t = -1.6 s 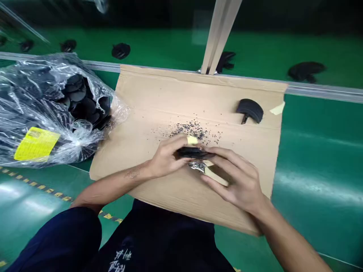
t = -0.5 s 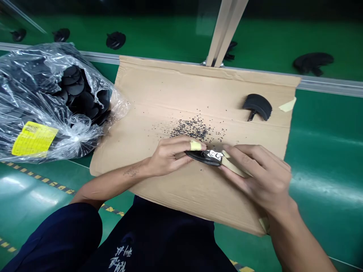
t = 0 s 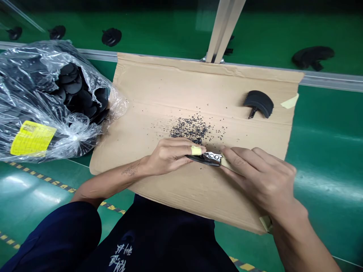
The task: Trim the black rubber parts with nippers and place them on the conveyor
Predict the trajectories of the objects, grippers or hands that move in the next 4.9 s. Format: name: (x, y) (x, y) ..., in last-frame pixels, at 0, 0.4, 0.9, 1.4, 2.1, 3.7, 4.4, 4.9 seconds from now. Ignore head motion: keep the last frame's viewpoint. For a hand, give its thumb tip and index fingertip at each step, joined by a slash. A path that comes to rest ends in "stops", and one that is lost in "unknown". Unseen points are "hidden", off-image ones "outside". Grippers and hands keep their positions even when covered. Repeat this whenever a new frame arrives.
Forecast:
cream-handled nippers: (223, 161) (226, 159) (227, 161) (225, 161) (226, 149) (243, 153) (232, 158) (232, 158)
black rubber part with fitted disc: (201, 159) (203, 160) (202, 160) (204, 159) (196, 149) hidden (150, 21) (150, 21)
curved black rubber part: (229, 48) (229, 48) (229, 48) (229, 48) (229, 48) (195, 36) (254, 155) (264, 159)
left hand: (197, 159)/(211, 151) (200, 161)/(211, 149) (199, 158)/(213, 149) (198, 158)/(210, 149) (198, 150)/(204, 136) (190, 18)/(192, 23) (96, 95)/(102, 98) (130, 101)/(129, 91)
right hand: (221, 158)/(220, 149) (219, 162)/(213, 147) (223, 161)/(219, 146) (217, 163)/(211, 150) (221, 150)/(225, 139) (236, 152)/(233, 143) (239, 151)/(250, 155) (258, 155)/(261, 150)

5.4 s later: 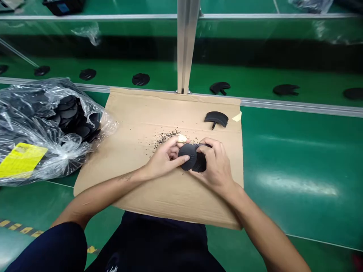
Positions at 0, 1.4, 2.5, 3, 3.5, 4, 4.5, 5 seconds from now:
curved black rubber part: (200, 160) (194, 151) (190, 155) (190, 156) (189, 158) (182, 160) (183, 162) (181, 163)
black rubber disc: (187, 156) (182, 153) (179, 156) (182, 156) (182, 159) (178, 162) (180, 164) (178, 166)
left hand: (190, 156)/(188, 143) (187, 154)/(182, 155) (185, 158)/(187, 155) (187, 159)/(184, 158) (186, 160)/(189, 157) (185, 166)/(190, 151) (183, 166)/(190, 156) (183, 165)/(188, 158)
right hand: (190, 160)/(192, 147) (188, 154)/(187, 146) (186, 157)/(188, 154) (186, 157)/(189, 155) (188, 158)/(188, 158) (189, 163)/(187, 161) (189, 165)/(186, 165) (188, 164)/(188, 166)

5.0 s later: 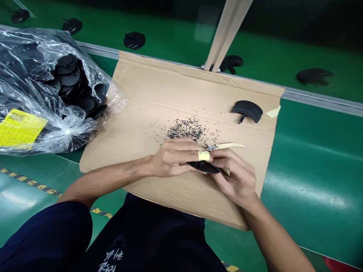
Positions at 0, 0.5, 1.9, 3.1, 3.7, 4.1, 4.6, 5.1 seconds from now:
cream-handled nippers: (220, 147) (220, 147) (220, 147) (226, 156) (224, 156) (226, 158) (225, 150) (214, 165)
curved black rubber part: (205, 165) (204, 163) (206, 157) (192, 146) (192, 148) (195, 149) (191, 144) (189, 144)
black rubber disc: (199, 165) (198, 162) (199, 158) (188, 145) (188, 147) (191, 148) (187, 144) (185, 144)
left hand: (206, 167)/(214, 160) (208, 177)/(213, 161) (207, 173)/(214, 157) (203, 155)/(210, 142) (202, 156)/(210, 144) (203, 158)/(209, 146) (200, 149)/(210, 134) (201, 148)/(200, 139)
right hand: (209, 164)/(210, 168) (208, 165)/(211, 169) (209, 165)/(210, 162) (219, 161)/(220, 145) (220, 157)/(219, 143) (218, 160)/(218, 147) (218, 152)/(223, 138) (208, 167)/(209, 153)

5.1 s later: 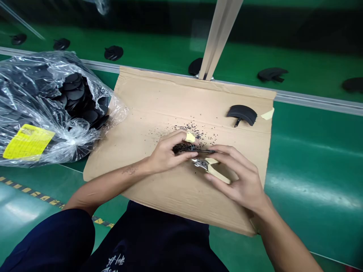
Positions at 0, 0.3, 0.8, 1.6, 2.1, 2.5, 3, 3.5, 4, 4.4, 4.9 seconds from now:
cream-handled nippers: (210, 168) (201, 172) (222, 155) (221, 159) (220, 161) (220, 163) (221, 157) (224, 154) (219, 155) stops
curved black rubber part: (187, 149) (195, 155) (194, 150) (196, 155) (199, 159) (201, 161) (200, 156) (195, 151) (164, 64) (161, 53) (156, 53)
black rubber disc: (183, 149) (192, 155) (190, 150) (192, 155) (195, 159) (197, 161) (195, 156) (190, 150) (159, 65) (159, 52) (153, 52)
curved black rubber part: (195, 66) (195, 66) (195, 66) (195, 66) (195, 66) (195, 66) (195, 66) (195, 66) (195, 66) (195, 66) (196, 33)
left hand: (198, 153)/(197, 143) (195, 151)/(200, 148) (194, 151)/(203, 145) (196, 154)/(208, 148) (196, 159)/(211, 149) (197, 161)/(212, 149) (197, 157)/(209, 147) (192, 149)/(202, 141) (150, 43)/(163, 55) (161, 52)/(165, 46) (183, 52)/(179, 40)
right hand: (206, 170)/(206, 157) (200, 172)/(202, 163) (217, 156)/(220, 142) (217, 157)/(218, 144) (218, 161)/(215, 149) (216, 165)/(211, 152) (217, 159)/(218, 146) (221, 155)/(224, 144) (219, 160)/(222, 149) (217, 158)/(222, 152) (222, 154)/(225, 153)

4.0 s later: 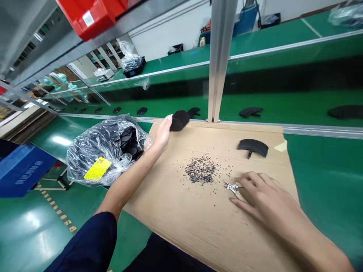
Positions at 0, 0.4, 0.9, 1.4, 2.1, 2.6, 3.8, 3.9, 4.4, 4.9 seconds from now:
cream-handled nippers: (236, 190) (234, 192) (234, 189) (238, 189) (245, 190) stops
curved black rubber part: (180, 120) (179, 111) (176, 114) (170, 119) stops
black rubber disc: (178, 121) (178, 111) (174, 114) (169, 119) stops
curved black rubber part: (194, 112) (194, 112) (188, 114) (233, 190) (229, 185) (225, 191) (213, 184) (213, 186) stops
black rubber disc: hidden hidden hidden hidden hidden (202, 170) (216, 198) stops
left hand: (173, 112)/(180, 115) (179, 111)/(181, 107) (193, 111)/(190, 105) (232, 191)/(221, 175) (131, 148)/(128, 146) (199, 167)/(197, 158) (216, 186)/(210, 177) (218, 188)/(212, 180) (219, 189)/(209, 184) (220, 192)/(213, 184)
right hand: (233, 193)/(236, 183) (231, 191)/(237, 186) (235, 187)/(239, 186) (233, 189)/(231, 180) (230, 182)/(233, 181) (224, 186)/(224, 183) (217, 194)/(225, 199) (216, 194)/(225, 200) (215, 195)/(224, 202) (218, 192)/(229, 206)

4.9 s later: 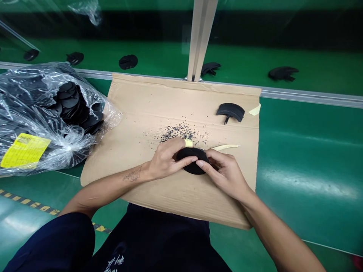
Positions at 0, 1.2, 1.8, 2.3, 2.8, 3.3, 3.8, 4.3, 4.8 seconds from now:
cream-handled nippers: (219, 148) (219, 148) (219, 148) (219, 148) (219, 148) (219, 148) (214, 154) (220, 155) (216, 157)
curved black rubber part: (194, 153) (193, 163) (193, 161) (190, 162) (191, 168) (192, 161) (185, 150) (181, 148) (180, 149)
black rubber disc: (193, 163) (188, 165) (188, 163) (186, 164) (185, 173) (188, 163) (192, 154) (188, 152) (183, 150)
left hand: (199, 158)/(192, 150) (193, 164)/(202, 155) (195, 174)/(202, 156) (189, 169)/(200, 160) (195, 167)/(193, 162) (195, 171)/(200, 156) (190, 156)/(198, 144) (191, 156)/(194, 145) (190, 157)/(195, 144)
right hand: (197, 158)/(206, 168) (202, 162)/(191, 154) (201, 162)/(191, 157) (200, 163)/(195, 159) (198, 166)/(195, 161) (200, 164)/(200, 160) (209, 163)/(216, 144) (214, 158)/(210, 139) (210, 159)/(206, 141)

